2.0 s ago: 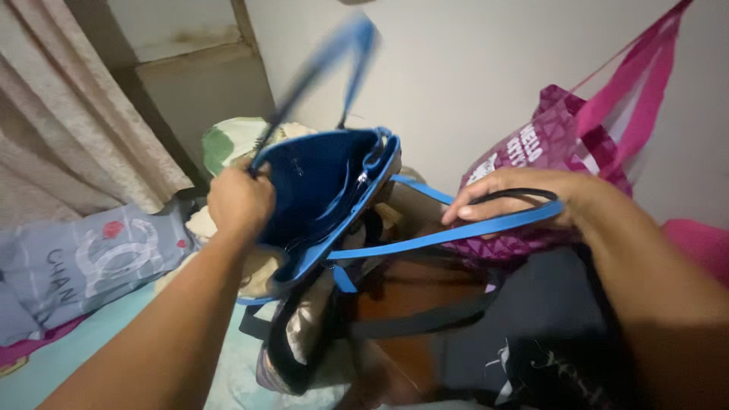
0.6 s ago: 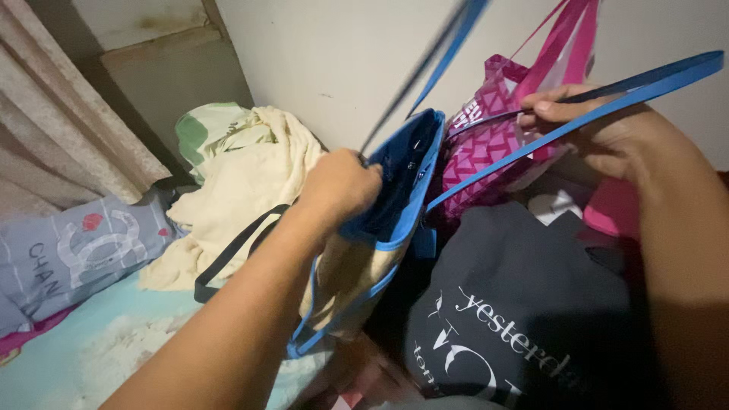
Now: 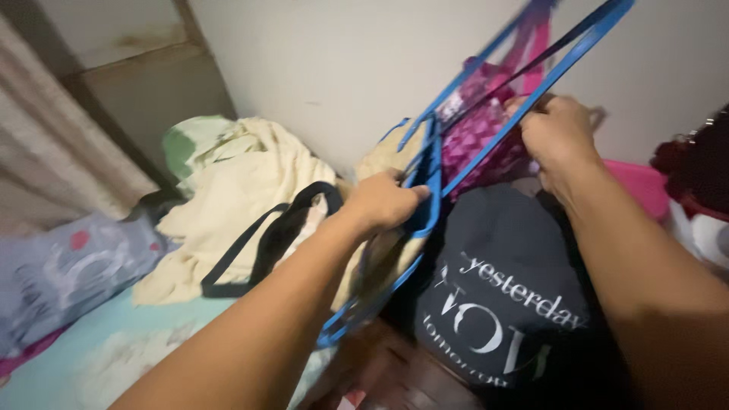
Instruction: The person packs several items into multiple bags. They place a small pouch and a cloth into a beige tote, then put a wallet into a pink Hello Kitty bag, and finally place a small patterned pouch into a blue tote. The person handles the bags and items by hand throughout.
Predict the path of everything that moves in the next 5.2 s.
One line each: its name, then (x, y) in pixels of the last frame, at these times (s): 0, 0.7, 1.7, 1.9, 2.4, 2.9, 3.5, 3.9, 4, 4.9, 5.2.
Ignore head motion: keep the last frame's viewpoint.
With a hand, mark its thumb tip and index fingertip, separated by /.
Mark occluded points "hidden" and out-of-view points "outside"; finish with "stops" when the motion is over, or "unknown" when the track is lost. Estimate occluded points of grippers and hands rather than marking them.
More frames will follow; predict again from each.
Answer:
beige tote with blue straps: (393, 216) (424, 243) (472, 222) (489, 224) (487, 225) (486, 221) (588, 285) (642, 277) stops
brown monogram crossbody bag: (700, 165) (700, 165) (700, 165) (700, 165) (704, 164) (702, 49) (456, 183) (457, 185) (459, 186) (471, 196) (471, 193)
left hand: (424, 191)/(398, 182) (412, 185)/(409, 151) (417, 189)/(406, 162) (425, 194)/(411, 168) (426, 193)/(411, 168) (431, 194)/(413, 170) (462, 163)/(455, 153) (499, 181)/(465, 159) (485, 179)/(461, 170) (489, 211)/(464, 196) (470, 233)/(456, 224)
right hand: (515, 114)/(509, 109) (476, 157)/(481, 126) (578, 134)/(583, 94) (686, 107)/outside outside outside (542, 216)/(506, 150) (543, 235)/(497, 144) (545, 240)/(495, 143) (521, 242)/(516, 146) (527, 225)/(518, 137)

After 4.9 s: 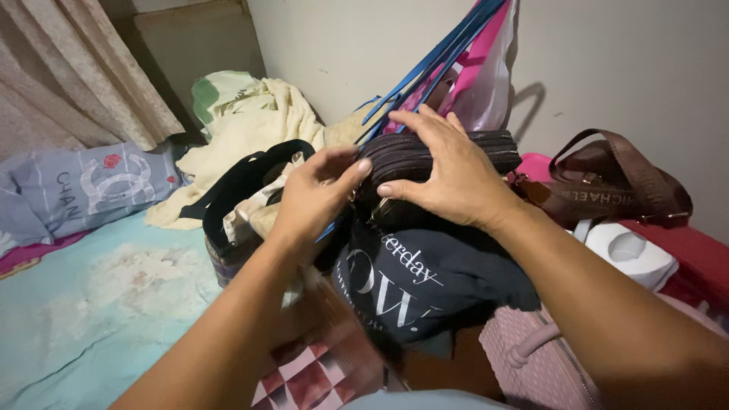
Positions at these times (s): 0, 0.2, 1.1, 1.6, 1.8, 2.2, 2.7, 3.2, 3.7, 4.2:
brown monogram crossbody bag: (435, 180) (433, 179) (432, 185) (434, 182) (421, 182) (420, 175) (418, 174) (414, 169) (416, 177) (422, 171)
left hand: (365, 166)/(360, 154) (356, 185)/(354, 178) (364, 184)/(351, 157) (381, 185)/(376, 145) (365, 182)/(362, 147) (354, 174)/(351, 144) (355, 175)/(353, 145) (354, 171)/(351, 146) (385, 148)/(375, 139) (376, 142)/(368, 139)
right hand: (382, 194)/(394, 114) (385, 179)/(398, 107) (390, 180)/(398, 117) (505, 116)/(492, 108) (508, 128)/(486, 126) (507, 148)/(496, 166) (508, 149)/(500, 144) (503, 133)/(497, 136) (412, 159)/(412, 150) (427, 190)/(430, 179)

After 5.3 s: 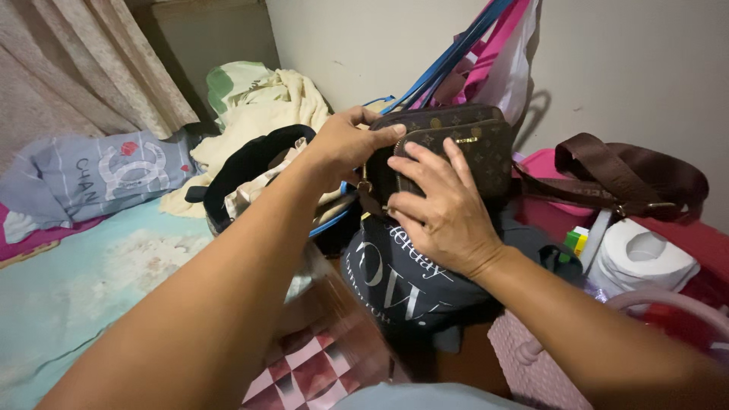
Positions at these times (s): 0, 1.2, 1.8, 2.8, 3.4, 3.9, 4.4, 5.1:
brown monogram crossbody bag: (439, 159) (446, 175) (449, 178) (452, 181) (467, 190) (475, 199) (470, 192) (474, 213)
small brown monogram zip wallet: hidden hidden (467, 196) (467, 196) (481, 201) (496, 89) (562, 79) (470, 118)
left hand: (402, 128)/(388, 132) (394, 161)/(398, 138) (393, 162)/(392, 143) (389, 164)/(391, 145) (435, 154)/(456, 155) (456, 155)/(449, 138) (458, 240)/(456, 149) (451, 126)/(422, 102)
right hand: (395, 215)/(397, 206) (541, 152)/(532, 150) (540, 188)/(508, 182) (539, 203)/(511, 195) (496, 206)/(494, 182) (531, 100)/(541, 86) (583, 98)/(594, 84) (496, 116)/(502, 118)

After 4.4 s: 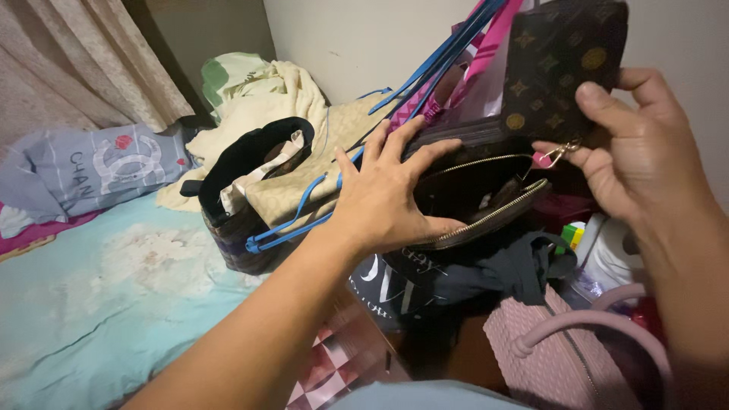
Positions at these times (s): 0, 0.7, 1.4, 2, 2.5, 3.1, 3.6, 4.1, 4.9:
brown monogram crossbody bag: (467, 188) (479, 215) stops
small brown monogram zip wallet: (564, 71) (469, 111) (405, 96) (433, 115) (434, 100) (415, 123) (427, 128) (424, 157) (376, 95)
left hand: (457, 236)/(455, 143) (450, 119)/(421, 95) (385, 101)/(393, 93) (456, 116)/(448, 119) (428, 109)/(446, 108) (378, 93)/(417, 108) (424, 91)/(445, 109) (426, 115)/(441, 127) (350, 64)/(378, 80)
right hand: (586, 90)/(597, 75) (496, 109)/(502, 111) (462, 111)/(457, 101) (467, 54)/(480, 30) (472, 60)/(462, 64) (458, 108)/(444, 85) (462, 102)/(445, 84) (469, 90)/(457, 69) (452, 104)/(449, 86)

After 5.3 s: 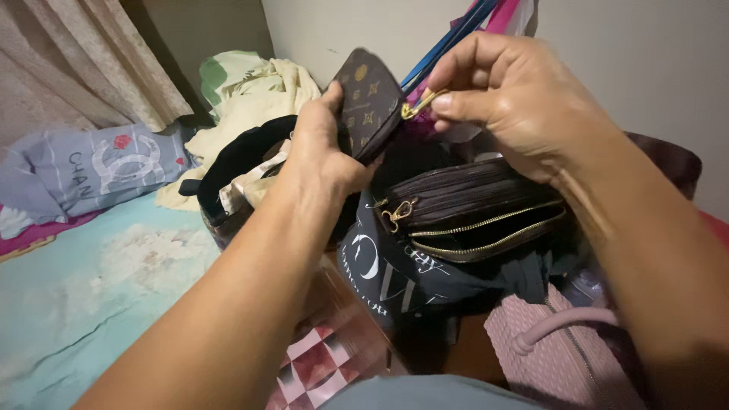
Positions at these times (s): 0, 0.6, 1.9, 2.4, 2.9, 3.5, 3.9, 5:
brown monogram crossbody bag: (473, 211) (473, 211) (473, 211) (475, 184) (453, 174) (452, 176) (441, 165) (432, 164)
small brown monogram zip wallet: (368, 106) (388, 138) (414, 76) (610, 42) (485, 175) (467, 207) hidden hidden
left hand: (331, 85)/(359, 81) (406, 84)/(417, 121) (430, 66)/(356, 56) (459, 158)/(451, 133) (422, 133)/(421, 125) (423, 132)/(426, 129) (387, 123)/(401, 124) (371, 129)/(386, 128)
right hand: (434, 99)/(430, 85) (433, 79)/(435, 71) (441, 131)/(437, 58) (631, 38)/(607, 9) (507, 181)/(484, 156) (493, 199)/(474, 182) (536, 150)/(526, 130) (519, 158)/(518, 168)

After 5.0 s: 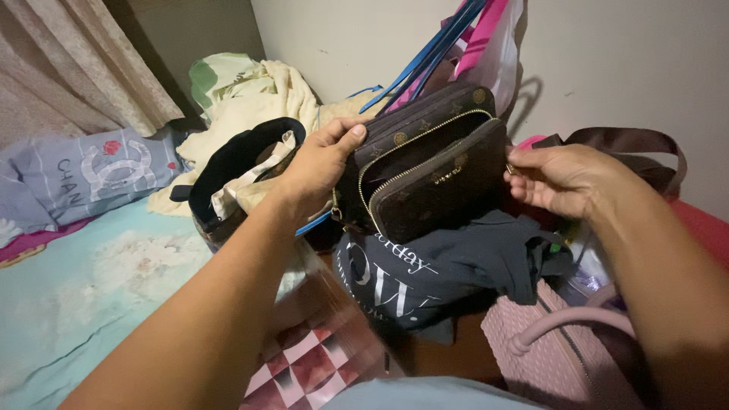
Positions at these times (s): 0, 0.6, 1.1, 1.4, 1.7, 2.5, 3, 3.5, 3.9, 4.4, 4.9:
brown monogram crossbody bag: (424, 162) (444, 169) (446, 164) (445, 165) (452, 159) (452, 149) (458, 155) (457, 157) (460, 158) (464, 164) (452, 176)
left hand: (362, 128)/(377, 127) (389, 138)/(418, 128) (412, 151)/(412, 128) (446, 151)/(402, 123) (447, 183)/(418, 126) (444, 168)/(401, 125) (456, 190)/(453, 128) (449, 196)/(453, 131) (454, 198)/(437, 110) (461, 202)/(455, 115) (439, 168)/(442, 123)
right hand: (511, 154)/(510, 164) (533, 150)/(526, 160) (541, 120)/(538, 116) (538, 119)/(532, 122) (547, 112)/(540, 116) (537, 99)/(529, 106) (543, 105)/(529, 121) (519, 79)/(510, 103) (489, 98)/(496, 93) (486, 112)/(491, 123) (446, 151)/(452, 162)

